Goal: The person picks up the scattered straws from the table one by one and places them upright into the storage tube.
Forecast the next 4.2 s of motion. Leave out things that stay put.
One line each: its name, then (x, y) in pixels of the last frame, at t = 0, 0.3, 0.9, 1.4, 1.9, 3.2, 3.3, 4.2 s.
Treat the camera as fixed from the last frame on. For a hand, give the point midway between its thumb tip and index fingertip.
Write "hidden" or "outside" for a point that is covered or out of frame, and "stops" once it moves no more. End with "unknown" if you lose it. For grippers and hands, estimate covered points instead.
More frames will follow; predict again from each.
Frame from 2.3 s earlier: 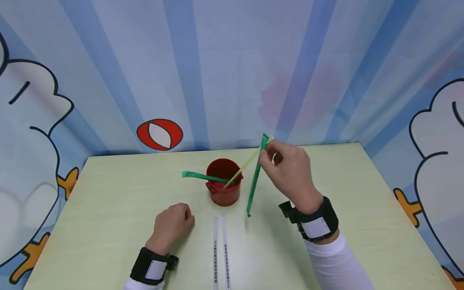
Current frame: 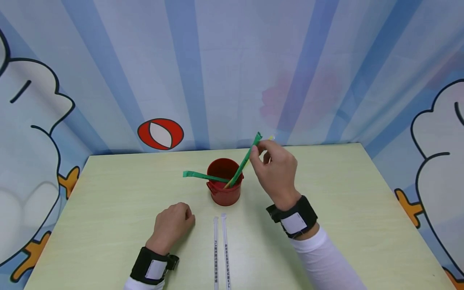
green wrapped straw: (246, 160) (244, 164) (244, 166) stops
left hand: (193, 214) (193, 214) (193, 214) (194, 214) (194, 214) (195, 214) (195, 215) (210, 222)
right hand: (253, 149) (251, 153) (249, 157) (249, 159) (250, 160) (254, 200) stops

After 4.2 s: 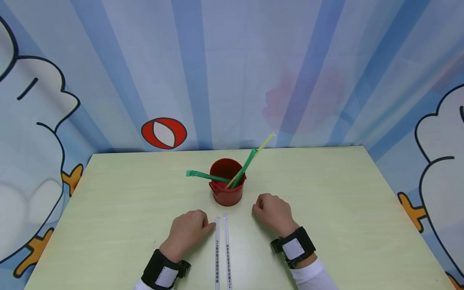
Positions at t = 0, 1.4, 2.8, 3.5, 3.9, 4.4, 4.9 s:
white paper-wrapped straw: (218, 255) (216, 255) (198, 241) (193, 224) (189, 214) (185, 204) (183, 192)
left hand: (211, 222) (219, 230) (198, 208) (189, 193) (184, 186) (178, 177) (175, 170)

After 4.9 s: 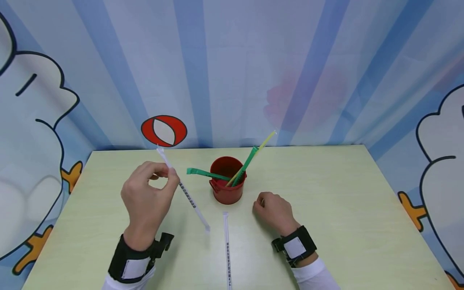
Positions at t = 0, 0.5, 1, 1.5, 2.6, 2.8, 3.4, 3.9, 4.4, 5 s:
white paper-wrapped straw: (183, 190) (186, 175) (191, 164) (201, 165) (214, 175) stops
left hand: (175, 168) (176, 158) (182, 153) (193, 156) (209, 169) (211, 172) (214, 176) (216, 179) (215, 180) (205, 189)

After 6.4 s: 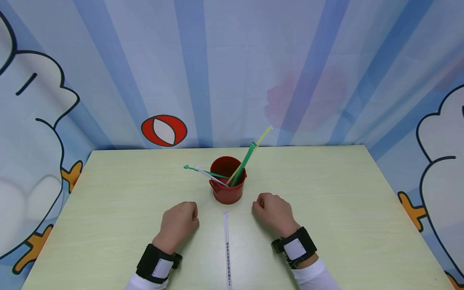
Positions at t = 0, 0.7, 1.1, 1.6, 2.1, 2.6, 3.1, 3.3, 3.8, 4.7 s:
white paper-wrapped straw: (228, 251) (228, 251) (228, 251) (230, 252) (235, 252) (235, 250) (236, 245) (235, 243) (237, 240) (239, 235)
right hand: (256, 203) (240, 217) (229, 230) (229, 231) (232, 231) (231, 226) (231, 220) (231, 219) (234, 215) (235, 208)

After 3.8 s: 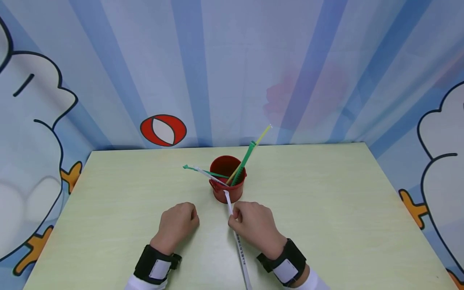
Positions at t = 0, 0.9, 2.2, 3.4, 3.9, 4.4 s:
white paper-wrapped straw: (238, 239) (239, 234) (245, 200) (249, 164) (252, 159) (254, 151)
right hand: (235, 214) (235, 207) (244, 176) (252, 153) (256, 147) (258, 143)

